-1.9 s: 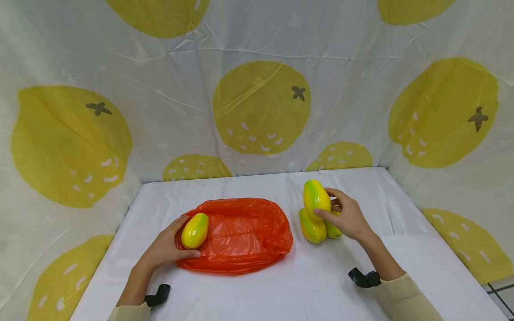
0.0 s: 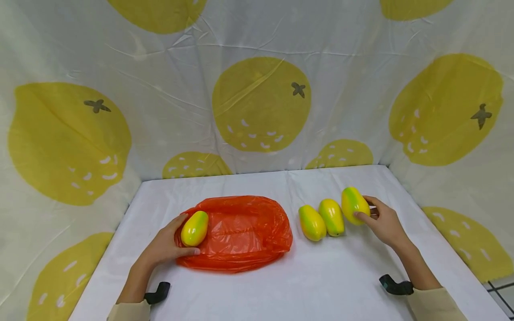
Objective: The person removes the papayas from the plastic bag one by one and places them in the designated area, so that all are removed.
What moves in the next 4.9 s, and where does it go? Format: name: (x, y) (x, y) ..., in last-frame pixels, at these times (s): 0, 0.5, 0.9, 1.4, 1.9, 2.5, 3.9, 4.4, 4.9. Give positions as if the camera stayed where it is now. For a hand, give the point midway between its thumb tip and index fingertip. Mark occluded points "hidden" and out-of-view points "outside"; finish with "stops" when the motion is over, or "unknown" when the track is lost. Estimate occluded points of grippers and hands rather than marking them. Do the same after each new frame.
yellow papaya with green stripe: (355, 205) (355, 209) (356, 215) stops
right hand: (354, 205) (354, 208) (355, 213) (354, 216) (354, 216) (356, 212) (342, 195) (320, 194) (301, 196)

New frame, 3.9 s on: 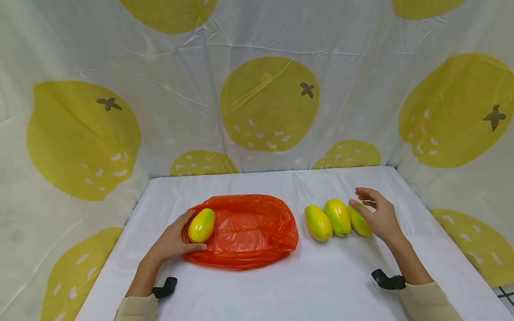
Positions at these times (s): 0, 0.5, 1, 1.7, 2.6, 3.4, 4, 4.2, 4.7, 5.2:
right hand: (349, 195) (327, 194) (308, 195) (286, 198) (265, 200) (240, 208) (225, 215) (219, 217) (208, 221) (201, 221)

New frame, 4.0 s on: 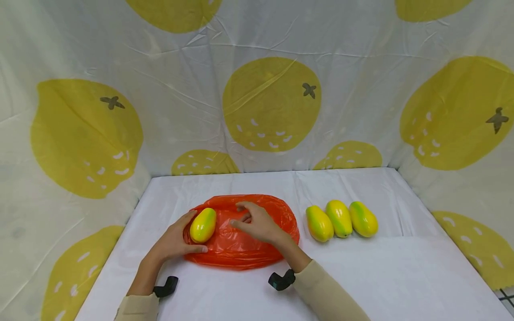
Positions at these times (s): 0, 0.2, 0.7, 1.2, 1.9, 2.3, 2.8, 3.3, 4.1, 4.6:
yellow papaya: (203, 226) (203, 226) (203, 226) (203, 225) (203, 225) (207, 224) (214, 222) (226, 216) (259, 206) (291, 199)
right hand: (227, 215) (221, 216) (210, 221) (202, 220) (197, 224) (200, 226) (208, 222) (221, 218) (254, 206) (287, 200)

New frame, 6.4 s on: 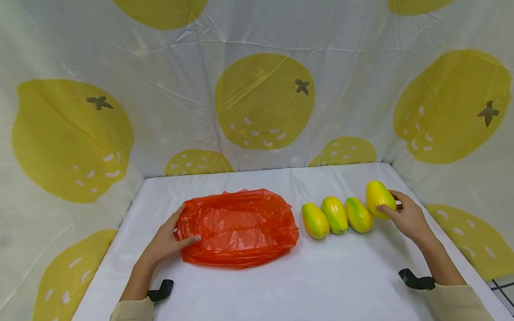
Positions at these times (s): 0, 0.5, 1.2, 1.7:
yellow papaya: (380, 200) (382, 204) (380, 212) (381, 212)
right hand: (380, 198) (382, 202) (379, 208) (380, 207)

